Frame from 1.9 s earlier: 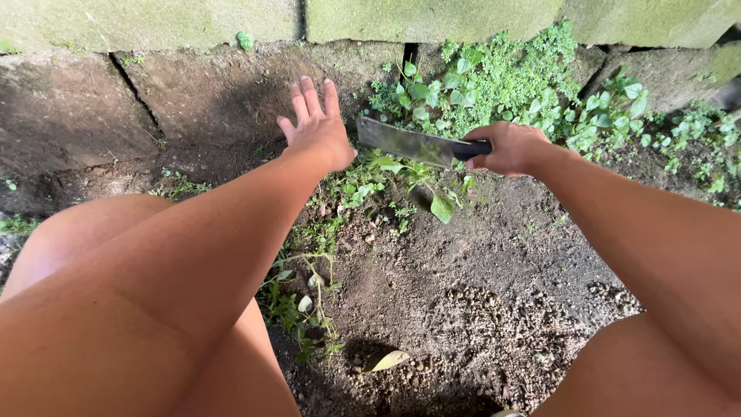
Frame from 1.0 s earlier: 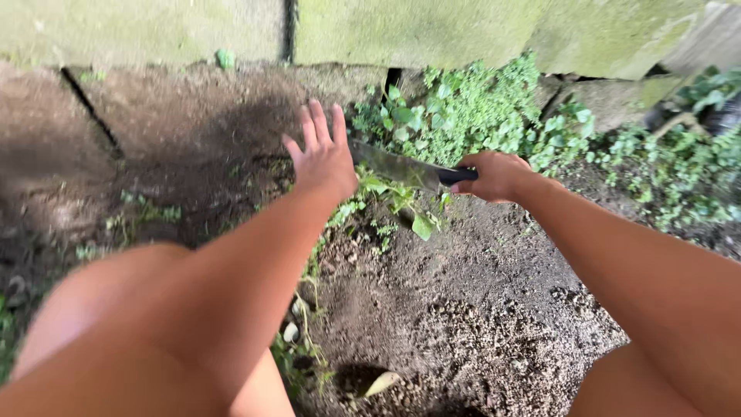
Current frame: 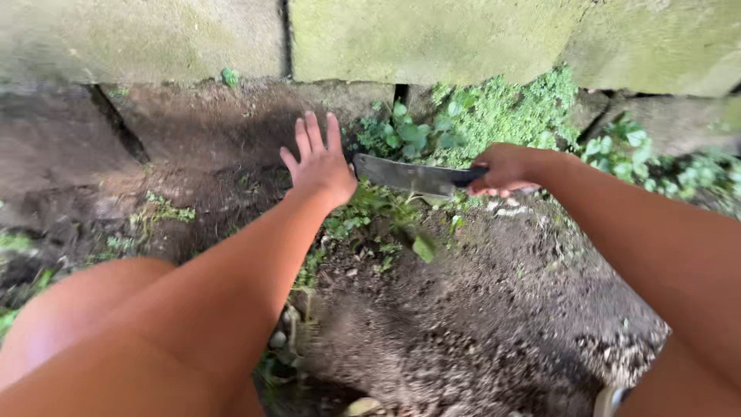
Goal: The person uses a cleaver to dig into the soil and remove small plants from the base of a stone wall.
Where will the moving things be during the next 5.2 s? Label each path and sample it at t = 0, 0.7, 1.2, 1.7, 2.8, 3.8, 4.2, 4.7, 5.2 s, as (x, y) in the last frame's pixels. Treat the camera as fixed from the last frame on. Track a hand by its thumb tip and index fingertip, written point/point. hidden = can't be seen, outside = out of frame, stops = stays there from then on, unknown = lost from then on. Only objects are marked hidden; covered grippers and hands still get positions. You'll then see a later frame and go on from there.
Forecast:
metal cleaver with black handle: (419, 177) (436, 140) (433, 144) (426, 159) (408, 124) (399, 138) (385, 148) (383, 145) (375, 137)
left hand: (349, 172)/(327, 115) (383, 154)/(337, 122) (387, 150)/(340, 120) (383, 155)/(332, 123) (369, 168)/(322, 135) (364, 198)/(321, 148) (355, 199)/(309, 149) (353, 198)/(303, 150) (345, 200)/(296, 153)
right hand: (470, 192)/(466, 192) (478, 154)/(470, 144) (474, 164)/(468, 147) (468, 175)/(460, 160) (449, 156)/(446, 134) (434, 165)/(425, 153) (423, 167)/(413, 160) (416, 165)/(409, 160) (410, 175)/(398, 160)

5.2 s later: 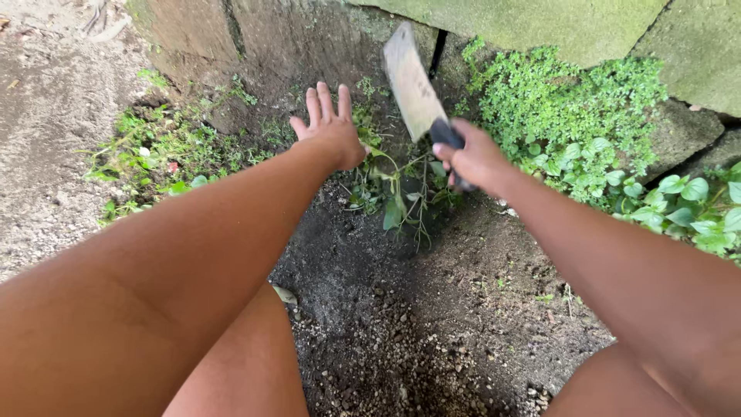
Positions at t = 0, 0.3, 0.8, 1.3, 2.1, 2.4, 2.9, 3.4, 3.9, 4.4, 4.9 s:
metal cleaver with black handle: (419, 96) (410, 125) (392, 137) (413, 112) (409, 84) (422, 76) (433, 76) (412, 103) (409, 112) (372, 158) (392, 115)
right hand: (438, 150)/(438, 133) (440, 159)/(439, 146) (426, 165)/(424, 151) (444, 141)/(444, 115) (449, 123)/(450, 97) (464, 117)/(468, 91) (475, 124)/(479, 98) (451, 124)/(455, 100) (448, 135)/(444, 114) (388, 169)/(378, 148) (431, 148)/(430, 125)

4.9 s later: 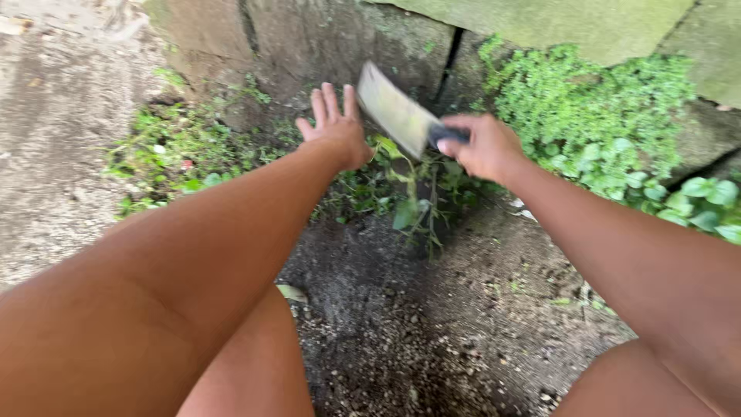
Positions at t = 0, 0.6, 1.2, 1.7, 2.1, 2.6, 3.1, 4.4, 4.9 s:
metal cleaver with black handle: (403, 116) (409, 92) (483, 140) (477, 143) (497, 118) (494, 125) (500, 129) (445, 95) (420, 119)
uprooted weed with long stems and a broad leaf: (416, 192) (416, 192) (417, 199) (365, 238) stops
left hand: (370, 153)/(345, 86) (375, 160)/(355, 89) (402, 164)/(381, 92) (407, 173)/(386, 99) (411, 168)/(388, 94) (422, 170)/(403, 98) (429, 171)/(411, 98) (393, 159)/(368, 84) (376, 149)/(348, 78)
right hand: (443, 150)/(442, 126) (445, 135)/(448, 104) (524, 194)/(520, 177) (515, 196)/(509, 181) (550, 181)/(550, 155) (558, 181)/(554, 156) (550, 175)/(543, 150) (482, 143)/(490, 111) (471, 156)/(469, 132)

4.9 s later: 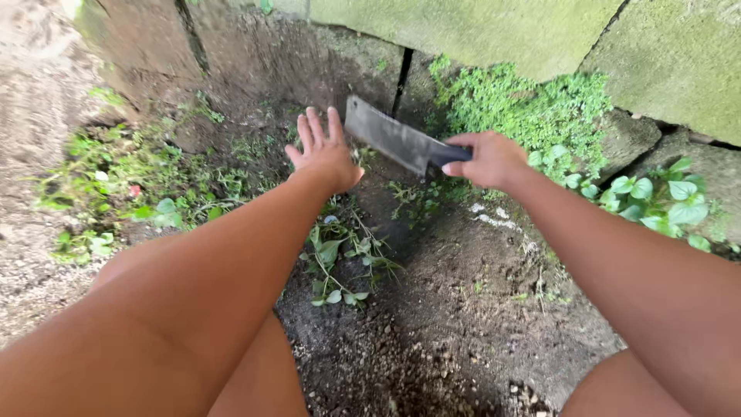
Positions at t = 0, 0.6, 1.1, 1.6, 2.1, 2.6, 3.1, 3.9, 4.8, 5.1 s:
metal cleaver with black handle: (399, 140) (393, 152) (406, 175) (463, 132) (507, 137) (527, 127) (537, 119) (544, 130) (551, 132) (558, 119)
left hand: (360, 172)/(328, 106) (345, 168)/(320, 102) (353, 161)/(319, 90) (390, 139)/(349, 86) (445, 167)/(402, 123) (472, 143)/(425, 91) (454, 140)/(423, 78) (465, 151)/(436, 87) (495, 160)/(478, 92) (486, 167)/(479, 94)
right hand: (450, 172)/(446, 150) (421, 190)/(426, 166) (437, 189)/(436, 169) (512, 159)/(510, 136) (558, 171)/(553, 149) (576, 160)/(575, 130) (579, 163)/(583, 141) (594, 177)/(608, 149) (605, 182)/(620, 159) (618, 164)/(642, 157)

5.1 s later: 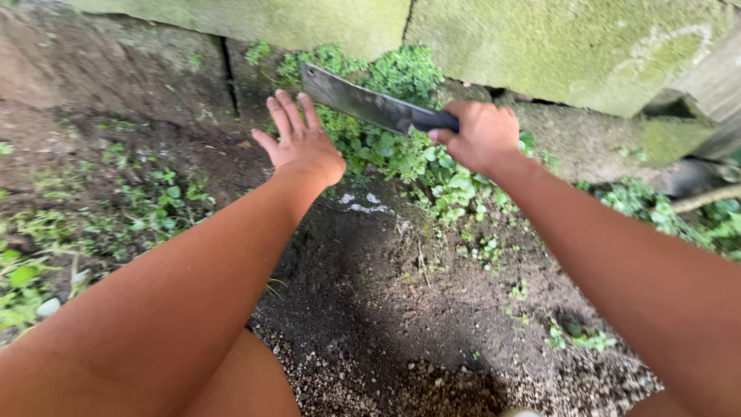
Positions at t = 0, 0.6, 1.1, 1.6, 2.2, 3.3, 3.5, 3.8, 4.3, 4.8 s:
metal cleaver with black handle: (373, 107) (389, 72) (370, 82) (353, 86) (341, 65) (373, 167) (371, 167) (366, 134) (362, 149) (360, 163)
left hand: (326, 162)/(300, 94) (340, 166)/(305, 101) (332, 172)/(301, 104) (320, 170)/(290, 103) (315, 171)/(284, 104) (333, 176)/(292, 112) (337, 174)/(292, 112) (323, 177)/(290, 114) (327, 171)/(286, 125) (321, 167)/(281, 130)
right hand: (428, 138)/(446, 129) (449, 123)/(465, 96) (424, 126)/(431, 95) (415, 125)/(418, 101) (387, 106)/(394, 79) (414, 196)/(417, 177) (411, 202)/(418, 193) (416, 180)/(419, 165) (398, 193)/(406, 183) (396, 204)/(401, 190)

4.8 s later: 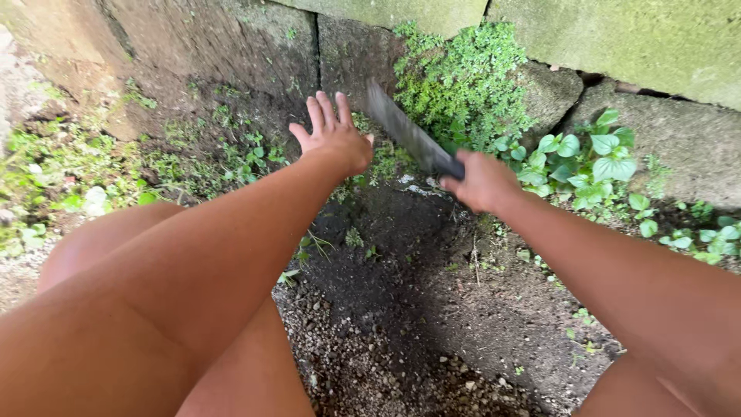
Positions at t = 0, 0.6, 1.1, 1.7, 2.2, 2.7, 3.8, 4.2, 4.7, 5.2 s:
metal cleaver with black handle: (412, 137) (391, 144) (376, 176) (373, 131) (377, 153) (419, 148) (495, 91) (495, 97) (465, 121) (485, 147)
left hand: (369, 135)/(336, 93) (368, 139)/(335, 96) (364, 144)/(328, 93) (353, 139)/(319, 92) (353, 136)/(319, 87) (368, 138)/(337, 90) (427, 124)/(401, 66) (428, 127)/(401, 70) (427, 128)/(399, 72) (417, 129)/(389, 74)
right hand: (442, 185)/(452, 172) (421, 194)/(430, 176) (399, 201)/(401, 182) (416, 170)/(421, 158) (399, 179)/(406, 174) (464, 190)/(470, 179) (545, 143)/(561, 111) (546, 150)/(563, 125) (506, 162)/(519, 139) (526, 182)/(536, 160)

